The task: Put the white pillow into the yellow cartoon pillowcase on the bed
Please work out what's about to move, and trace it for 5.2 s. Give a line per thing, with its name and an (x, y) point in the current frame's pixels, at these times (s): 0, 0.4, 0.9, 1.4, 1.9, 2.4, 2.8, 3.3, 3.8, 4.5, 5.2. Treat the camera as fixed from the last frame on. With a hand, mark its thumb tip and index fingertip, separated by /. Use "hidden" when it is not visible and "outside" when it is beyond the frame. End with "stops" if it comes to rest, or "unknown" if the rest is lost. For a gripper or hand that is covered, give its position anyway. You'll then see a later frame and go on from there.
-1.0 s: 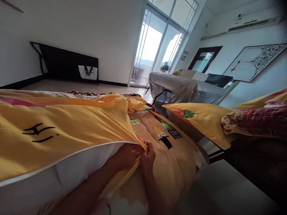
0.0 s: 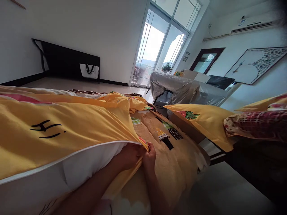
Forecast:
white pillow: (63, 173) (62, 173) (65, 171) (62, 168) (65, 169) (66, 168) (65, 167) (65, 169) (66, 168) (65, 169) hidden
left hand: (142, 155)/(146, 153) (142, 155)/(144, 155) (140, 148)/(144, 148) (140, 149)/(146, 147) (144, 144)/(145, 143) (146, 149)/(147, 142) (145, 149)/(145, 144) (144, 148)/(145, 144) (143, 147)/(144, 144) (140, 143)/(142, 142) unknown
right hand: (143, 147)/(143, 145) (141, 145)/(142, 143) (142, 145)/(142, 142) (142, 145)/(142, 143) (142, 145)/(142, 144) (143, 146)/(142, 142) (143, 146)/(141, 143) (143, 147)/(141, 144) (142, 146)/(140, 145) (140, 144)/(143, 145) (139, 145)/(137, 148)

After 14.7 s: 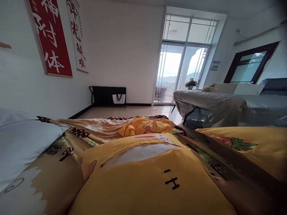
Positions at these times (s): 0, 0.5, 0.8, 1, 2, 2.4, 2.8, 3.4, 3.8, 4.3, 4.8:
yellow cartoon rabbit pillowcase: hidden hidden hidden (134, 181) (129, 174) (117, 179) (115, 176) (120, 174) (118, 175) (121, 174) (120, 173)
white pillow: hidden hidden hidden (136, 163) (122, 159) (97, 160) (83, 162) stops

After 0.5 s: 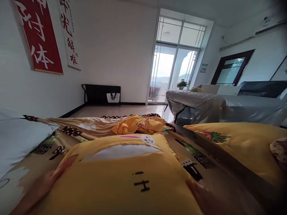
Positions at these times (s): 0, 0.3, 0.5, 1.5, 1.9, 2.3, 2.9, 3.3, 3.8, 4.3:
yellow cartoon rabbit pillowcase: hidden hidden (124, 172) (121, 168) (109, 172) (107, 168) (112, 167) (110, 168) (113, 167) (112, 167)
white pillow: hidden hidden (123, 151) (113, 152) (89, 152) (75, 152) stops

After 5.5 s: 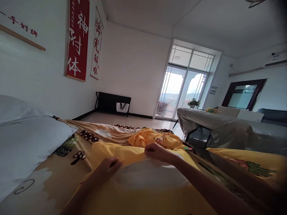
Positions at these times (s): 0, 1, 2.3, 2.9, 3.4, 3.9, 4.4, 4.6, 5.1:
yellow cartoon rabbit pillowcase: (146, 188) (146, 194) (150, 181) (149, 185) (155, 188) (154, 181) (148, 183) (150, 185) (150, 196)
white pillow: (148, 176) (154, 178) (166, 203) (151, 193) (158, 192) (157, 193) (153, 190) (176, 178) (176, 178)
left hand: (122, 162)/(114, 168) (119, 175)/(116, 177) (124, 166)/(116, 175) (128, 188)/(127, 181) (129, 184)/(127, 193) (123, 182)/(121, 173) (121, 170)/(119, 171) (125, 172)/(119, 179) (123, 171)/(120, 176)
right hand: (146, 154)/(150, 156) (168, 164)/(163, 161) (202, 204)/(193, 190) (169, 196)/(168, 187) (192, 198)/(178, 184) (184, 178)/(186, 180) (176, 166)/(175, 169) (148, 206)/(141, 198) (118, 196)/(121, 195)

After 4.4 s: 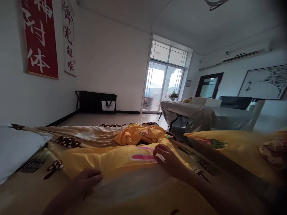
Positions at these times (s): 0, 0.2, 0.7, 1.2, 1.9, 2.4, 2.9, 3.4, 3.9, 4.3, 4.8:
yellow cartoon rabbit pillowcase: (130, 179) (131, 181) (131, 192) (133, 191) (128, 195) (126, 195) (127, 194) (129, 193) (133, 193) (133, 194) (131, 198)
white pillow: (132, 186) (147, 172) stops
left hand: (102, 173)/(101, 174) (104, 175)/(99, 183) (103, 174)/(100, 180) (101, 171)/(99, 175) (79, 187)/(79, 188) (73, 195)/(69, 195) (77, 194)/(77, 191) (97, 170)/(96, 175) (99, 165)/(97, 171) (99, 164)/(97, 171) (99, 165)/(95, 173)
right hand: (155, 156)/(154, 160) (128, 203)/(122, 197) (97, 203)/(101, 200) (80, 200)/(82, 203) (85, 187)/(87, 188) (86, 188)/(88, 188) (102, 178)/(103, 178) (99, 176)/(98, 180) (99, 179)/(94, 176) (98, 177)/(95, 175) (105, 173)/(105, 175)

